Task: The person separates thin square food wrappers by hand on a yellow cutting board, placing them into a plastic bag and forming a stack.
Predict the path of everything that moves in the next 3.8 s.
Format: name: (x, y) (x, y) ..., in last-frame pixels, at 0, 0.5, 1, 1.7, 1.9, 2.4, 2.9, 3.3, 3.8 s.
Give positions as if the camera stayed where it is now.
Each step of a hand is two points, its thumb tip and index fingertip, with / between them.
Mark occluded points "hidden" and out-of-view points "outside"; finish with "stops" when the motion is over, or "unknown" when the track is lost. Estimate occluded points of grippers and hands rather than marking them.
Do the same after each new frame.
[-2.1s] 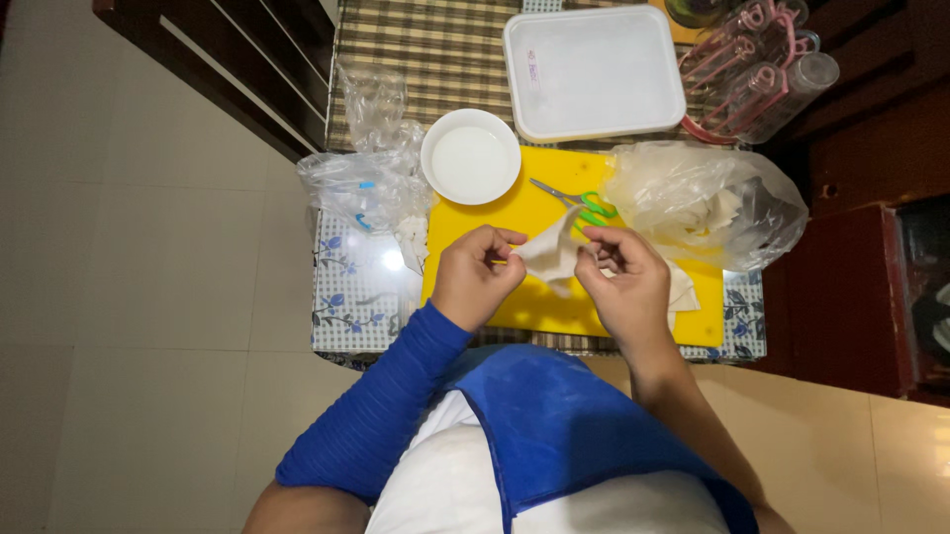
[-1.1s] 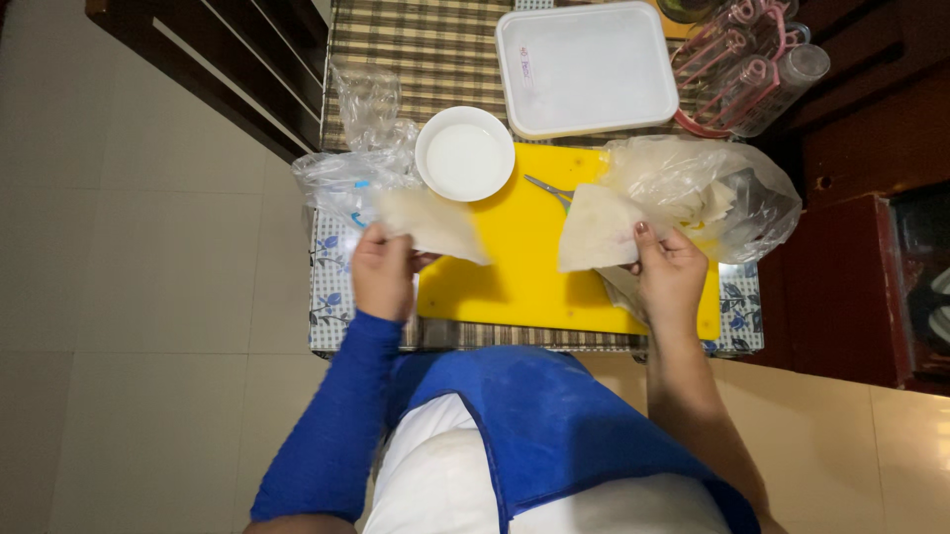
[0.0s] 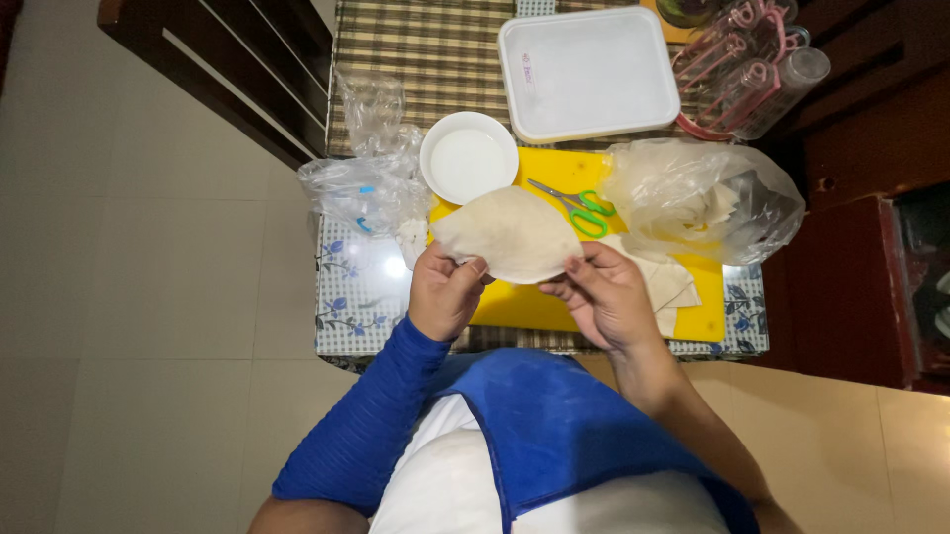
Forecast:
thin pale food wrapper: (508, 234) (555, 268) (551, 256) (549, 251) (586, 281) (564, 278) (564, 273) (567, 253) (572, 237)
left hand: (478, 263)/(482, 238) (516, 270)/(513, 232) (515, 250)/(523, 226) (504, 247)/(501, 215) (546, 290)/(535, 239) (538, 265)/(546, 262) (534, 259)/(542, 258) (548, 269)/(554, 267) (541, 261)/(545, 256)
right hand: (576, 261)/(563, 251) (584, 273)/(586, 258) (620, 266)/(591, 246) (608, 264)/(595, 270) (590, 264)/(580, 273) (573, 273)/(568, 253) (561, 288)/(564, 255) (575, 278)/(571, 260) (589, 256)/(586, 250)

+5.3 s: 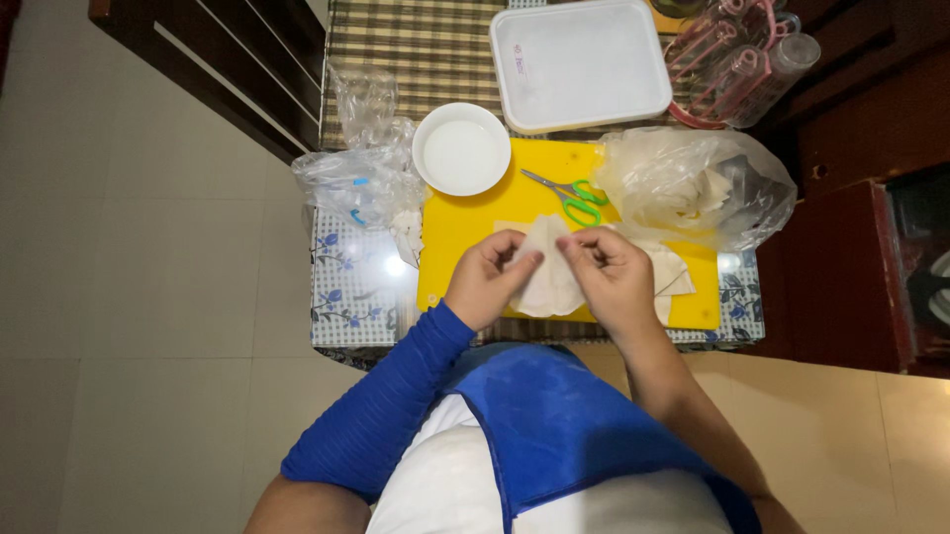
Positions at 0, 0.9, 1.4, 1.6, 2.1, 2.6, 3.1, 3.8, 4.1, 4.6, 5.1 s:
thin pale food wrapper: (549, 270) (553, 257) (492, 248) (495, 236) stops
thin pale food wrapper: hidden (398, 249) (433, 262) (462, 267) (543, 257) (555, 264) (527, 247) (534, 248) (523, 242) (525, 250) (521, 268)
left hand: (537, 257)/(538, 253) (398, 232)/(397, 228) (435, 247)/(437, 242) (466, 252)/(471, 247) (489, 266)/(498, 255) (504, 270)/(510, 262) (526, 278)/(536, 269) (525, 265)/(527, 258) (526, 266)/(527, 260) (498, 238)/(513, 240) (508, 249)/(498, 244)
right hand: (567, 247)/(568, 243) (560, 237)/(565, 234) (515, 227)/(521, 213) (505, 221)/(502, 197) (562, 245)/(557, 225) (583, 248)/(575, 228) (545, 273)/(546, 255) (575, 242)/(567, 237) (553, 252)/(551, 238) (553, 251)/(551, 242) (573, 237)/(572, 239)

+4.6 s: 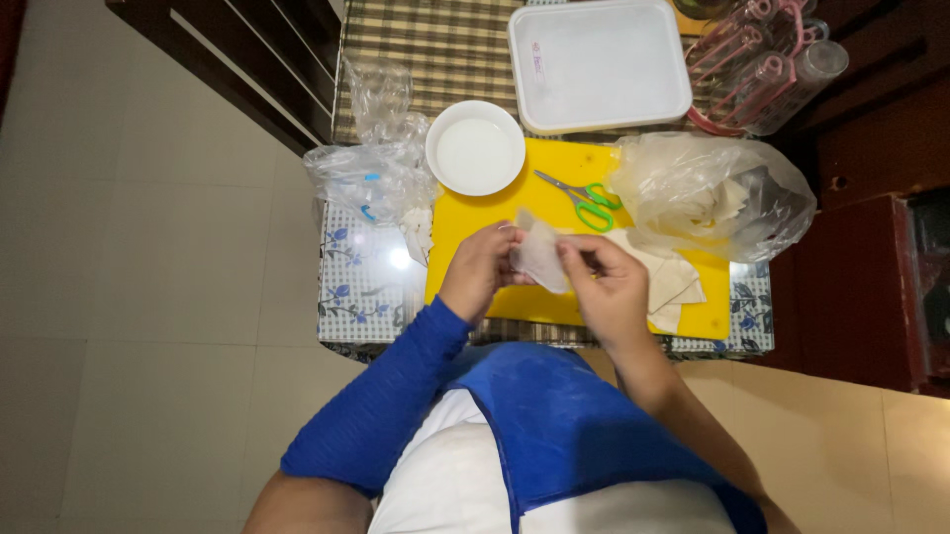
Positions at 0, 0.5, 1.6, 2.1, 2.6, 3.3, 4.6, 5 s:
thin pale food wrapper: (537, 252) (533, 270) (450, 257) (526, 304) (521, 304) (517, 242) (722, 176) (690, 156)
thin pale food wrapper: hidden (559, 234) (615, 249) hidden hidden hidden hidden hidden
translucent plastic bag of wrappers: (712, 196) (712, 196) (712, 196) (712, 196) (712, 196) (712, 196) (760, 166) (753, 156)
left hand: (510, 240)/(525, 242) (519, 251)/(509, 246) (438, 233)/(438, 229) (504, 251)/(514, 260) (516, 295)/(527, 276) (485, 248)/(473, 229) (656, 174)/(692, 129) (654, 171)/(689, 119)
right hand: (565, 255)/(563, 245) (585, 241)/(584, 243) (623, 231)/(632, 233) (549, 279)/(548, 273) (542, 287)/(539, 279) (529, 249)/(548, 216) (713, 184)/(716, 152) (686, 158)/(692, 130)

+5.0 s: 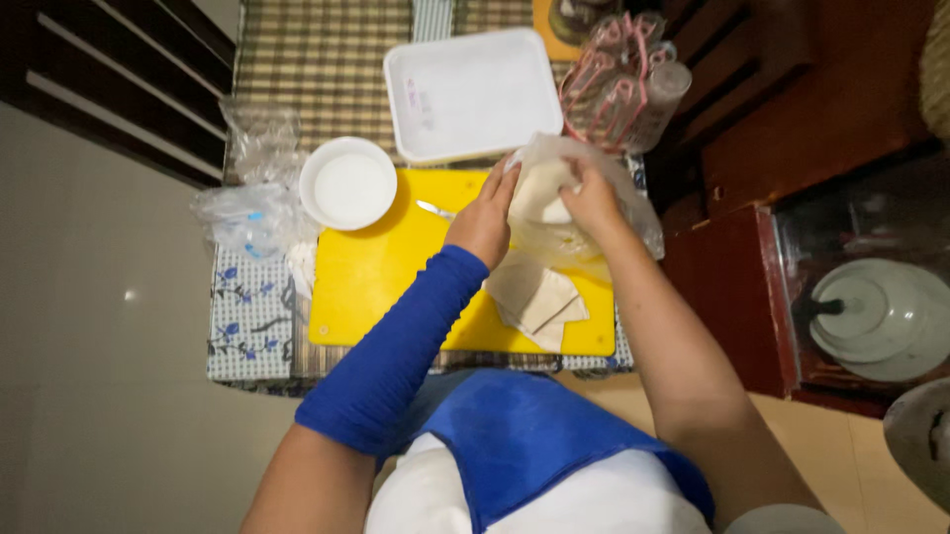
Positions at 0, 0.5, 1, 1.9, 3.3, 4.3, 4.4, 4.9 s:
thin pale food wrapper: (546, 193) (533, 222) stops
thin pale food wrapper: hidden (518, 307) (506, 306) (425, 315) (422, 294) (402, 266) (403, 265) (363, 265)
thin pale food wrapper: hidden hidden hidden hidden hidden (467, 254) (471, 254) (544, 270)
translucent plastic bag of wrappers: (582, 200) (555, 229) stops
left hand: (494, 217)/(517, 164) (472, 287)/(471, 270) (423, 321)/(424, 307) (422, 315)/(420, 297) (417, 311)/(409, 304) (366, 263)/(402, 245) (363, 262)/(398, 242) (316, 259)/(351, 235)
right hand: (556, 190)/(560, 161) (532, 315)/(529, 298) (513, 316)/(499, 296) (440, 323)/(433, 292) (452, 299)/(451, 291) (518, 258)/(512, 257) (525, 257)/(519, 255) (572, 274)/(570, 268)

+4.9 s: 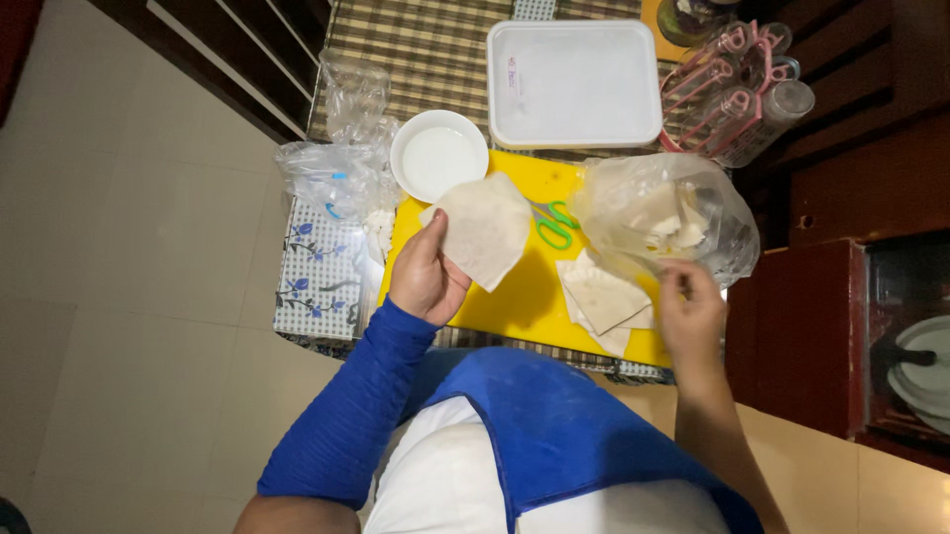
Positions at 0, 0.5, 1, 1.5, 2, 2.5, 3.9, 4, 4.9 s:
thin pale food wrapper: (482, 228) (525, 274) (540, 264) (546, 263) (532, 231) (547, 283) (545, 261) stops
left hand: (439, 216)/(473, 198) (488, 241)/(518, 233) (500, 247)/(531, 241) (512, 247)/(535, 245) (451, 214)/(500, 199) (510, 261)/(517, 256) (528, 263)/(540, 259) (518, 250)/(532, 257) (526, 264)/(534, 264)
right hand: (669, 272)/(665, 266) (584, 269)/(564, 264) (560, 268)/(551, 244) (592, 259)/(600, 227) (605, 270)/(600, 259) (621, 272)/(611, 246) (553, 300)/(557, 291) (546, 305)/(552, 296) (559, 320)/(565, 312)

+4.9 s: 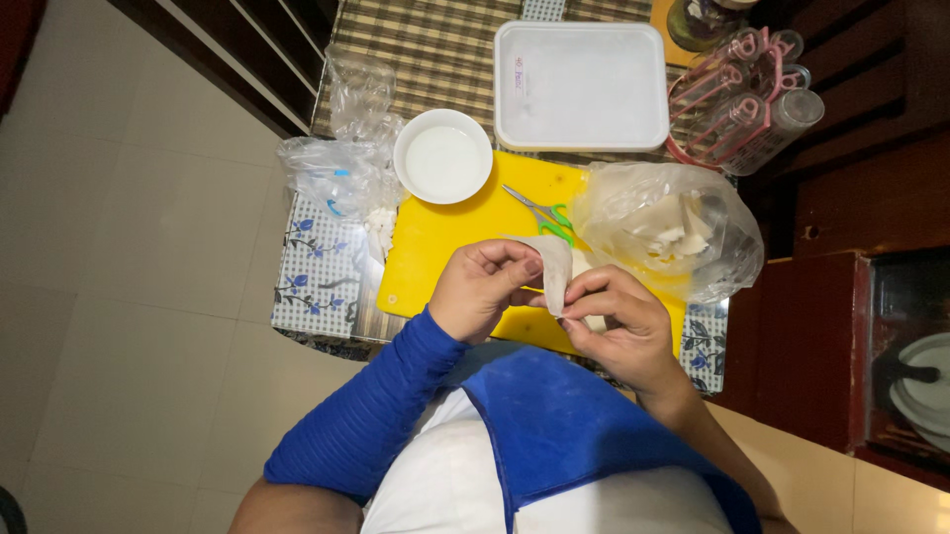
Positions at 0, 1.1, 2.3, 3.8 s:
thin pale food wrapper: (552, 267) (559, 260) (558, 279) (561, 288)
left hand: (530, 263)/(538, 263) (551, 290)/(546, 274) (548, 283)/(552, 278) (552, 300)/(555, 286)
right hand: (563, 320)/(569, 312) (572, 280)/(573, 256) (569, 289)/(565, 278) (573, 295)/(572, 289)

